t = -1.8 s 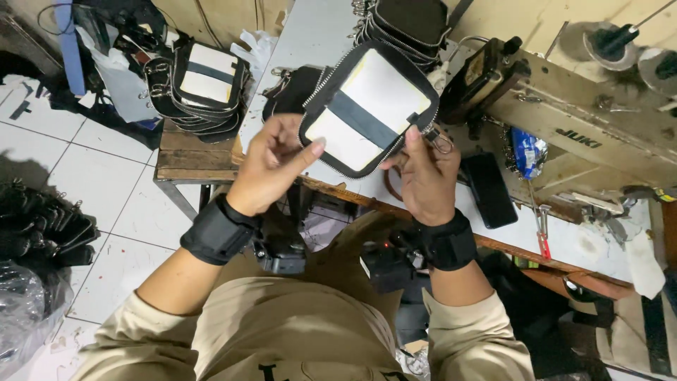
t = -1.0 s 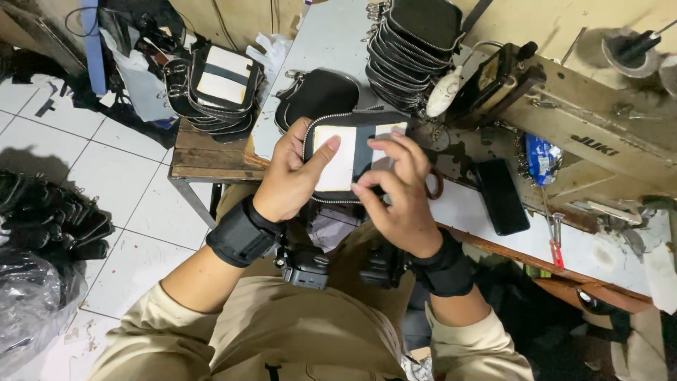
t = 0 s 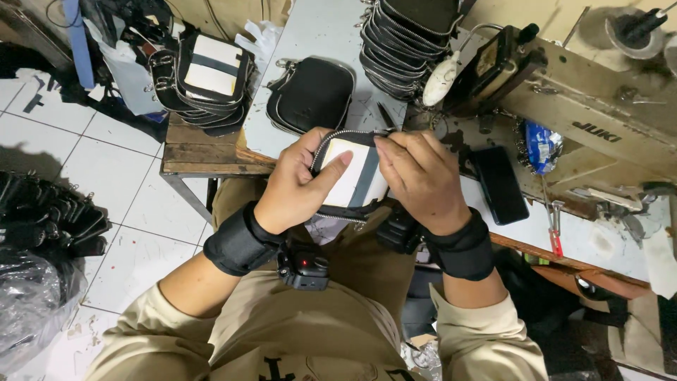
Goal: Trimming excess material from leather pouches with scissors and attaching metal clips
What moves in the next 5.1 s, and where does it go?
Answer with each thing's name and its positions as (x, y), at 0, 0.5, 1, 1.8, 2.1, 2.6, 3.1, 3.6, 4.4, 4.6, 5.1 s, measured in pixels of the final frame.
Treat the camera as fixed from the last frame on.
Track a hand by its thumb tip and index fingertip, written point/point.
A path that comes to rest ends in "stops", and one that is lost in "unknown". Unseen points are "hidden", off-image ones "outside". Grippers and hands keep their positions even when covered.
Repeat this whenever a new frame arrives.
black zippered pouch with white panel and grey strap: (357, 175) (353, 177) (350, 176) (347, 178) (344, 179) (343, 179) (342, 179) (340, 192) stops
left hand: (348, 155)/(349, 145) (346, 162)/(350, 152) (343, 161)/(347, 150) (342, 159)/(346, 150) (342, 161)/(345, 151) (340, 161)/(344, 153) (339, 159)/(341, 151) (337, 172)/(339, 163) (337, 165)/(339, 153) stops
right hand: (380, 147)/(375, 141) (384, 150)/(379, 147) (372, 150)/(370, 147) (369, 151)/(371, 151) (378, 154)/(376, 150) (373, 154)/(370, 149) (377, 152)/(374, 147) (369, 164)/(367, 161) (365, 161)/(361, 159) stops

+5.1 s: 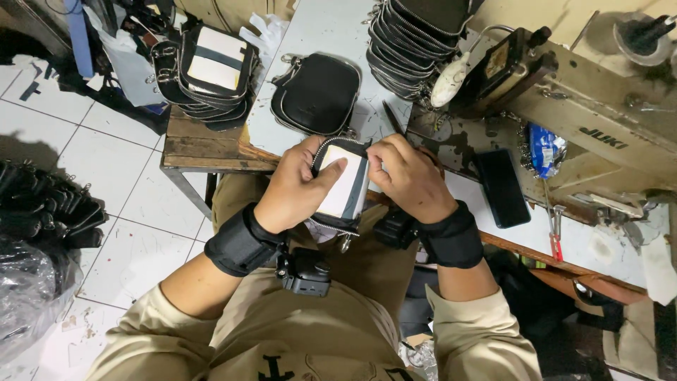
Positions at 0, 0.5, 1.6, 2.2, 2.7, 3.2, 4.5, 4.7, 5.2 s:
black zippered pouch with white panel and grey strap: (343, 184) (344, 184) (343, 185) (345, 183) (344, 184) (341, 186) (337, 182) (333, 179) (321, 168)
scissors with reddish-brown handles: (399, 128) (399, 128) (399, 128) (399, 128) (399, 128) (399, 128) (399, 128) (411, 150) (410, 158)
left hand: (341, 159)/(343, 147) (341, 159)/(343, 145) (342, 160)/(346, 145) (334, 157)/(335, 140) (337, 160)/(338, 137) (334, 160)/(336, 140) (325, 156)/(325, 141) (316, 154)/(316, 140) (303, 146)/(301, 132)
right hand: (373, 155)/(371, 153) (371, 155)/(371, 157) (371, 155)/(369, 149) (384, 157)/(382, 145) (390, 156)/(388, 156) (379, 158)/(377, 157) (410, 150)/(407, 143) (424, 180)/(424, 153) (419, 186)/(424, 155)

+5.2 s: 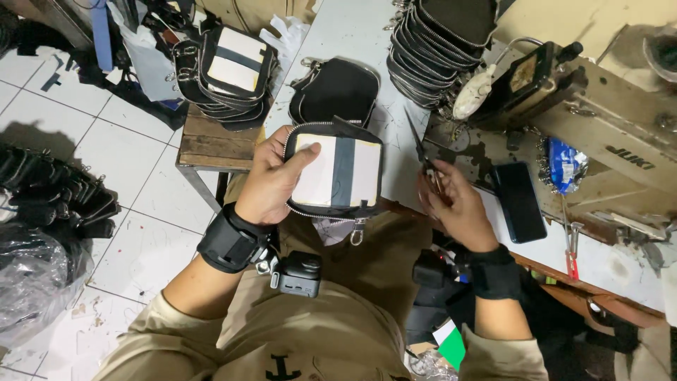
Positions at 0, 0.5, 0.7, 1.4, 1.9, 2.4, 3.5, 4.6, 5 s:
scissors with reddish-brown handles: (426, 165) (402, 186) (401, 184) (390, 190) (388, 187) (388, 187) (397, 187) (399, 190) (401, 191)
left hand: (317, 147)/(316, 133) (322, 151)/(319, 132) (321, 151)/(319, 134) (325, 147)/(321, 132) (330, 147)/(326, 133) (328, 145)/(326, 129) (332, 148)/(330, 125) (327, 150)/(329, 138) (331, 153)/(328, 130)
right hand: (432, 193)/(438, 162) (395, 212)/(400, 180) (397, 211)/(400, 177) (396, 214)/(394, 179) (390, 210)/(392, 175) (392, 209)/(394, 176) (399, 210)/(399, 178) stops

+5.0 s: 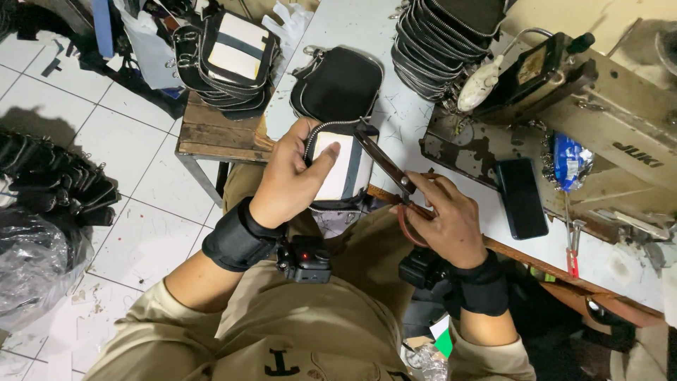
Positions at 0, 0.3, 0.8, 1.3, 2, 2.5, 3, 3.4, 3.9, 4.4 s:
black zippered pouch with white panel and grey strap: (341, 165) (340, 165) (341, 169) (339, 175) (333, 185) (361, 124) outside outside outside outside
scissors with reddish-brown handles: (405, 185) (406, 185) (408, 185) (408, 185) (410, 187) (445, 162) (448, 166) (446, 164) (452, 162) (449, 160)
left hand: (334, 145)/(331, 122) (335, 144)/(333, 121) (337, 142)/(339, 132) (338, 147)/(343, 127) (340, 158)/(348, 141) (331, 106)/(335, 94) outside outside/(480, 10) (474, 45)/outside (341, 128)/(345, 101)
right hand: (407, 205)/(404, 170) (406, 205)/(403, 170) (408, 204)/(405, 169) (410, 205)/(407, 172) (412, 203)/(407, 174) (440, 187)/(452, 159) (445, 185)/(456, 166) (440, 186)/(452, 164) (443, 181)/(454, 161) (442, 181)/(456, 161)

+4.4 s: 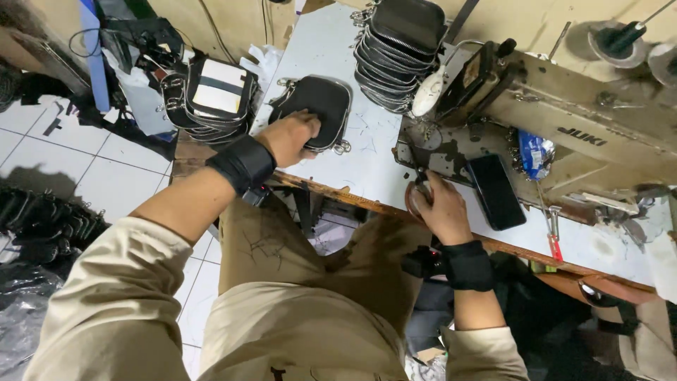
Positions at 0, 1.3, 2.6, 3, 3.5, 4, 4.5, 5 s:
scissors with reddish-brown handles: (419, 173) (391, 147) hidden hidden hidden hidden hidden hidden
black zippered pouch with white panel and grey strap: (315, 110) (334, 191) (334, 203) stops
left hand: (315, 156)/(316, 132) (321, 163)/(322, 162) (328, 174)/(330, 172) stops
right hand: (414, 193)/(426, 172) (375, 180)/(377, 157) (361, 175)/(361, 168) (370, 174)/(369, 174) (366, 177)/(364, 167) (369, 175)/(367, 166) (365, 175)/(366, 169) (376, 173)/(369, 165)

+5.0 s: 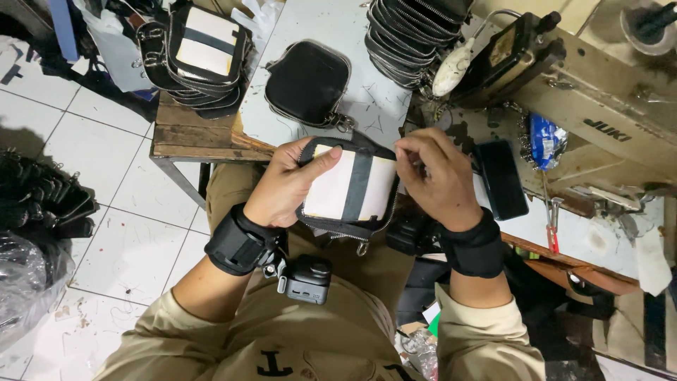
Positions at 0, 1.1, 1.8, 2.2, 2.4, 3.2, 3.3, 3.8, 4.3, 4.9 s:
black zippered pouch with white panel and grey strap: (348, 186) (345, 187) (345, 186) (346, 186) (345, 187) (348, 185) (348, 185) (348, 189) (355, 202) (349, 191)
left hand: (339, 148)/(341, 149) (349, 159)/(356, 156) (350, 164)/(357, 166) (350, 155)/(356, 155) (349, 157)/(356, 155) (352, 151)/(357, 153) (351, 153)/(352, 161) (349, 154)/(352, 155) (349, 158)/(350, 162) (346, 163)/(352, 159)
right hand: (399, 151)/(392, 141) (376, 155)/(374, 150) (377, 162)/(378, 161) (367, 164)/(370, 162) (373, 164)/(373, 161) (374, 158)/(377, 154) (375, 160)/(379, 159) (379, 171)/(378, 157) (381, 170)/(376, 169) (385, 173)/(378, 166)

